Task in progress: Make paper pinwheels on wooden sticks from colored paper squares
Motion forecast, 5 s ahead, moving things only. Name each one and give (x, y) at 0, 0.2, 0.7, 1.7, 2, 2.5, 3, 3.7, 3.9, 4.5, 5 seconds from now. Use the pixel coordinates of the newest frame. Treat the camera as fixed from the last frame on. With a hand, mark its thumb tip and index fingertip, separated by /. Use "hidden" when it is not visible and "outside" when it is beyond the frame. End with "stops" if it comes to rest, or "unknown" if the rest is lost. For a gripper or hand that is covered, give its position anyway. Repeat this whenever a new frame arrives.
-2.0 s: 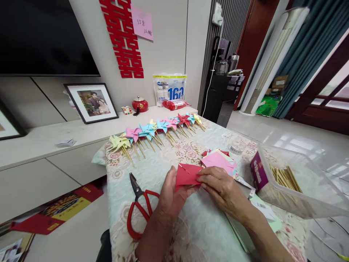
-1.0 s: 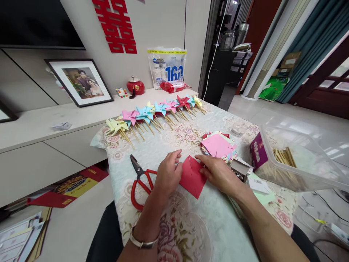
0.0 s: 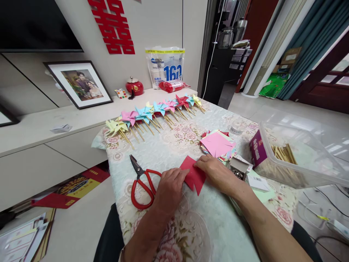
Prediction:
red paper square: (193, 175) (192, 175) (189, 166) (189, 168) (190, 168) (187, 168) (184, 168) (187, 168) (187, 168) (189, 168) (186, 164)
left hand: (181, 178)/(189, 172) (183, 177)/(189, 172) (181, 171)/(184, 162) (179, 169)/(181, 160) (186, 176)/(190, 171) (183, 184)/(189, 172) (188, 189)/(191, 176) (184, 185)/(190, 174) (185, 182)/(189, 174) (182, 181)/(188, 175) (193, 179)/(190, 165)
right hand: (203, 168)/(198, 175) (205, 168)/(199, 175) (196, 166)/(192, 165) (198, 170)/(193, 162) (198, 170)/(193, 162) (198, 168)/(195, 168) (199, 173)/(195, 176) (199, 170)/(194, 166) (197, 170)/(194, 164) (197, 172)/(191, 160) (195, 166)/(194, 148)

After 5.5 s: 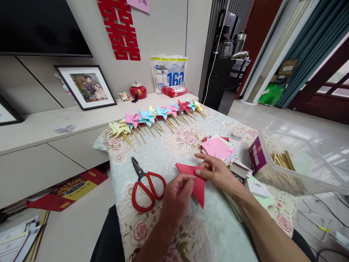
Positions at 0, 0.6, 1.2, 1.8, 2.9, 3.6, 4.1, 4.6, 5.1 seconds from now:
red paper square: (195, 180) (192, 178) (186, 176) (188, 171) (195, 181) (195, 186) (190, 179) (187, 174) (187, 174)
left hand: (194, 180)/(196, 181) (189, 174)/(186, 174) (186, 173)/(184, 174) (192, 177)/(189, 174) (191, 178)/(193, 171) (194, 178)/(197, 174) (188, 174)/(188, 174) (177, 177)/(176, 169) (181, 182)/(187, 181)
right hand: (195, 169)/(193, 156) (194, 170)/(191, 162) (193, 177)/(190, 178) (195, 173)/(196, 178) (193, 172)/(192, 171) (197, 180)/(193, 171) (193, 176)/(188, 166) (196, 176)/(190, 164) (196, 175)/(191, 165)

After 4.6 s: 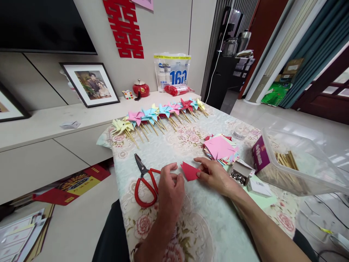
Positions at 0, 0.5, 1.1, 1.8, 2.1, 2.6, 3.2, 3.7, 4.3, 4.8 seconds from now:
red paper square: (190, 172) (189, 172) (190, 170) (189, 170) (189, 170) (191, 172) (193, 155) (189, 168) stops
left hand: (180, 174)/(178, 166) (184, 179)/(189, 178) (188, 178)/(187, 178) (187, 178)/(187, 179) (186, 178)/(187, 180) (186, 179)/(188, 181) (186, 162)/(184, 156) (185, 161)/(185, 164) (188, 165)/(188, 164) (189, 166)/(190, 164)
right hand: (198, 173)/(192, 161) (198, 173)/(194, 163) (194, 175)/(193, 165) (195, 175)/(193, 164) (197, 175)/(193, 165) (197, 178)/(195, 171) (190, 161)/(196, 165) (200, 160)/(200, 153) (196, 164)/(196, 162) (195, 166)/(196, 167)

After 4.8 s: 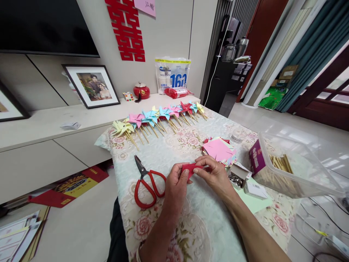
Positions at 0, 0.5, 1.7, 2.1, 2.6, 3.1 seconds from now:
red paper square: (190, 169) (190, 170) (189, 173) (191, 167) (183, 166) (183, 216)
left hand: (189, 168)/(190, 167) (189, 167)/(190, 167) (188, 167)/(187, 168) (192, 167)/(188, 165) (187, 165)/(183, 166) (169, 187)/(177, 208)
right hand: (194, 168)/(196, 169) (195, 168)/(196, 172) (193, 169)/(197, 172) (198, 164)/(201, 168) (199, 162)/(197, 165) (175, 188)/(193, 216)

